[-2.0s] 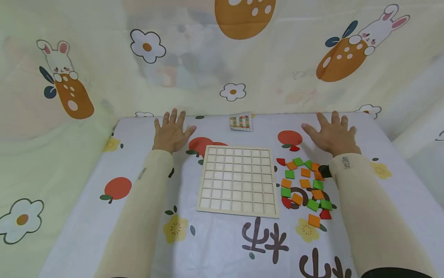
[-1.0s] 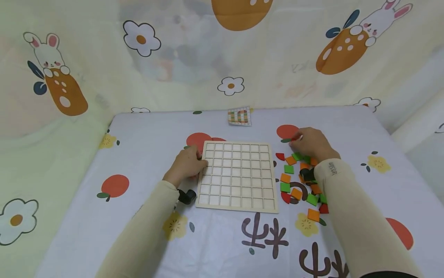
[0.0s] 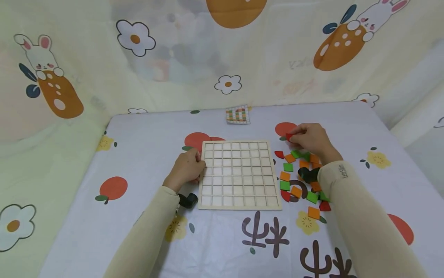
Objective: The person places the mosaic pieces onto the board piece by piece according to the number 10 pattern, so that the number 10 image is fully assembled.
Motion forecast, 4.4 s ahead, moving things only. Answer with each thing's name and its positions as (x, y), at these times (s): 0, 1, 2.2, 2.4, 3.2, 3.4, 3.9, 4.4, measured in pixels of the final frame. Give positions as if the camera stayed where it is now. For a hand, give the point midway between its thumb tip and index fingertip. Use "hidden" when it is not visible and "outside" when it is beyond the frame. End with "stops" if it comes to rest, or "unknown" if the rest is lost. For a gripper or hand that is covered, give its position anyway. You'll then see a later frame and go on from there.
red quarter-circle tile: (289, 137) (266, 148) (255, 153) stops
right hand: (294, 135) (269, 143) (258, 147) (258, 147) (284, 134) (290, 134) (293, 149) (294, 159)

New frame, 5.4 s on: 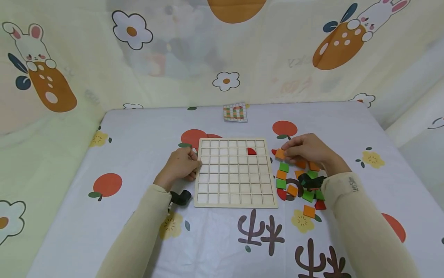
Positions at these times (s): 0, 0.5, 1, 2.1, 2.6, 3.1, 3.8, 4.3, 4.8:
orange square tile: (280, 154) (256, 147) (246, 147) (243, 151) stops
right hand: (287, 151) (265, 144) (254, 143) (250, 146) (250, 146) (258, 139) (279, 149) (281, 154) (280, 156)

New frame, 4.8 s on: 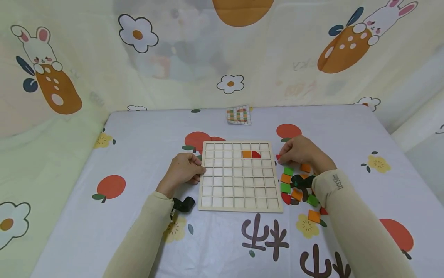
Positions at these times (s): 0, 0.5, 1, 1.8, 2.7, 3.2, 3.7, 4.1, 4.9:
red quarter-circle tile: (279, 158) (279, 157) (274, 154) (255, 150) (240, 151) (238, 153) stops
right hand: (284, 159) (281, 153) (278, 148) (261, 145) (246, 146) (245, 148) (245, 149) (246, 149) (250, 145)

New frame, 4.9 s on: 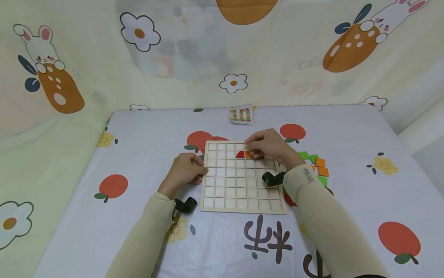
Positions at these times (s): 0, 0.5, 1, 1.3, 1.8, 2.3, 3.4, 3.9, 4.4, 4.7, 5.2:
green square tile: (304, 155) (304, 155) (303, 156) (303, 156) (301, 155) (289, 155) (263, 161) (261, 162) stops
right hand: (253, 145) (296, 142) (306, 153) (308, 156) (307, 154) (295, 149) (271, 156) (269, 157) (269, 159) (269, 159) (273, 157)

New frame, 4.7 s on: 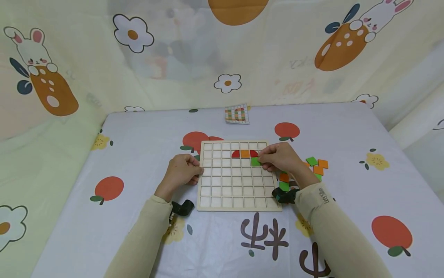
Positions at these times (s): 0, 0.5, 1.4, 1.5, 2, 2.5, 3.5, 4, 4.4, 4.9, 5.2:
green square tile: (312, 161) (312, 161) (310, 161) (310, 161) (308, 164) (307, 162) (271, 159) (253, 159) (242, 159) (238, 160) (236, 161)
right hand: (264, 158) (268, 155) (314, 158) (314, 158) (313, 159) (313, 157) (279, 154) (261, 155) (250, 155) (245, 156) (245, 156)

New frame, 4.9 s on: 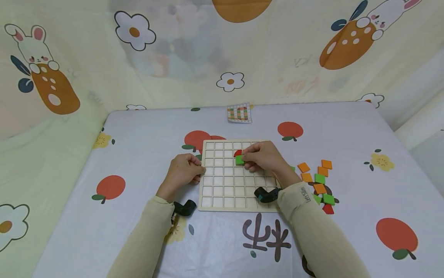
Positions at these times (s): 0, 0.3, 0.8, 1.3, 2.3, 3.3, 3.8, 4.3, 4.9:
orange square tile: (304, 168) (304, 168) (304, 168) (304, 168) (304, 168) (302, 167) (303, 167) (304, 169) (287, 166)
right hand: (248, 155) (247, 156) (247, 157) (247, 157) (287, 150) (306, 164) (306, 165) (308, 164) (292, 160)

